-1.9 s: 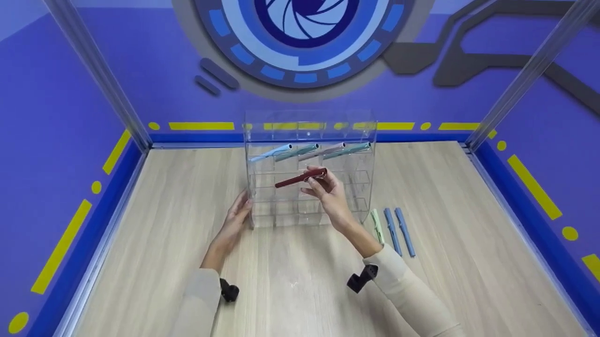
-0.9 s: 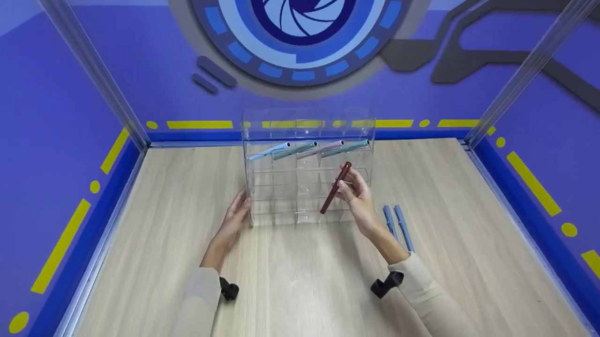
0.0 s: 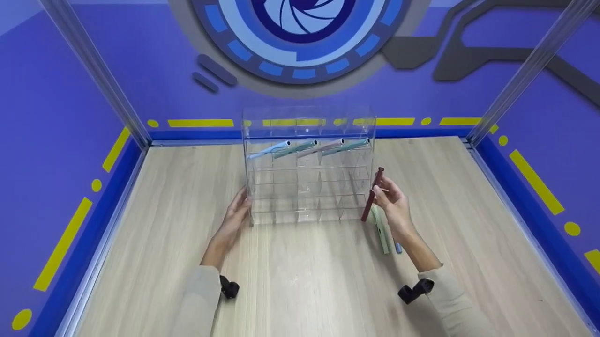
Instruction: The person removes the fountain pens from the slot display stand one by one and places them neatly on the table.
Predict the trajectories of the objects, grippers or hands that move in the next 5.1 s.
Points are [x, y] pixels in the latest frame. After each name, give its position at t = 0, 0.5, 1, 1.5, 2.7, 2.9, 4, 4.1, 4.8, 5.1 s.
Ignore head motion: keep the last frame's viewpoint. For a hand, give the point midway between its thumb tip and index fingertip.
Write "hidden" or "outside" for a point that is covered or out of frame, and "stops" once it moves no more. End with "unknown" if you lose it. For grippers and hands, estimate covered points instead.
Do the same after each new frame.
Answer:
dark red fountain pen: [372, 194] [392, 199] [413, 206] [419, 218] [413, 227] [413, 227] [407, 226] stops
right hand: [379, 185] [400, 190] [418, 196] [423, 206] [416, 216] [417, 215] [378, 163] [376, 161] [360, 145] [354, 146]

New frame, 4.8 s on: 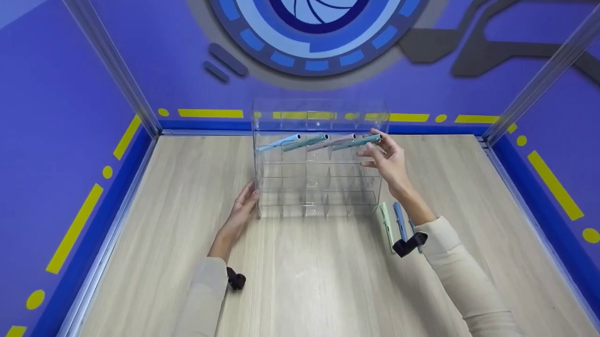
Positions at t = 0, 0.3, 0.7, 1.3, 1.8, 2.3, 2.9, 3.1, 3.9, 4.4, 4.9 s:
teal fountain pen: [357, 142] [357, 142] [359, 141] [375, 139] [396, 146] [411, 163] [425, 181] [429, 188] [437, 218] [441, 224] [440, 228]
right hand: [372, 141] [366, 142] [368, 142] [385, 139] [405, 141] [420, 153] [430, 173] [433, 179] [439, 207] [441, 214] [439, 220]

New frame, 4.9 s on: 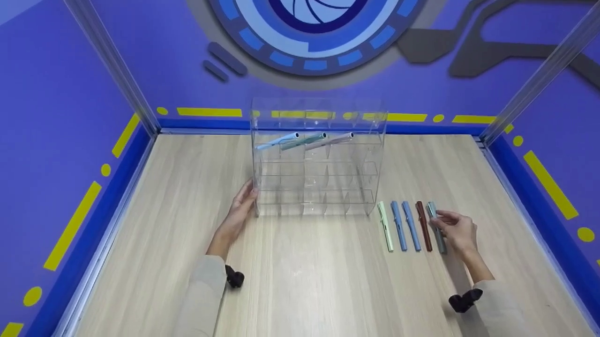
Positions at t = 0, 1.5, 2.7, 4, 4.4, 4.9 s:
pale pink fountain pen: [330, 141] [330, 141] [330, 141] [330, 141] [333, 139] [348, 138]
right hand: [436, 218] [428, 202] [381, 162] [339, 142] [342, 141] [359, 139]

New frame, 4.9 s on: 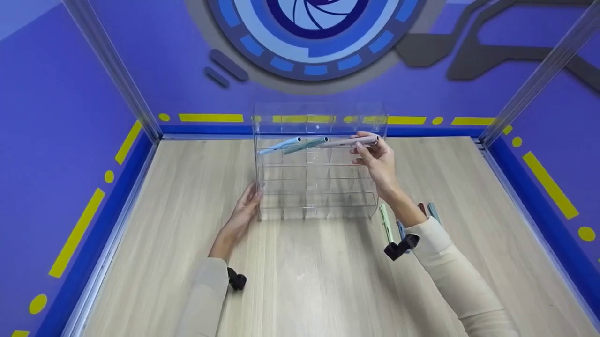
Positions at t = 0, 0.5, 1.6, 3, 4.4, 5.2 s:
pale pink fountain pen: [350, 141] [362, 144] [388, 159] [418, 190] [455, 214] [459, 230]
right hand: [360, 143] [374, 141] [395, 146] [421, 180] [452, 206] [454, 223]

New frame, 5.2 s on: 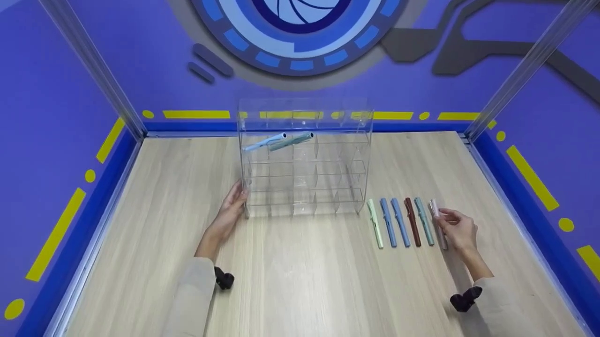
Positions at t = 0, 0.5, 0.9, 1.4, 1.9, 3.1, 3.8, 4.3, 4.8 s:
pale pink fountain pen: [438, 224] [431, 221] [422, 217] stops
teal fountain pen: [292, 141] [292, 141] [292, 141] [292, 141] [292, 141] [292, 141] [297, 141] [312, 139] [344, 150]
right hand: [439, 217] [436, 215] [437, 208] [414, 192] [378, 176] [307, 139] [307, 140] [325, 139] [358, 146]

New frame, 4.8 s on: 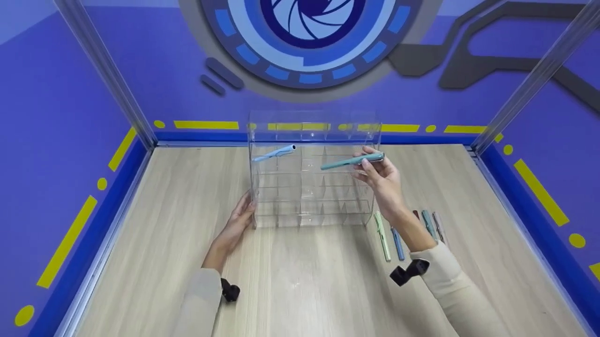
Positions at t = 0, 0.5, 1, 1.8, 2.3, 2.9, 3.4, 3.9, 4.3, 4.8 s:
teal fountain pen: [352, 162] [384, 182] [412, 198] [435, 215] [450, 223] [462, 234] [455, 233] stops
right hand: [366, 158] [392, 170] [416, 185] [440, 202] [452, 211] [457, 222] [451, 223] [454, 221] [437, 206] [388, 185]

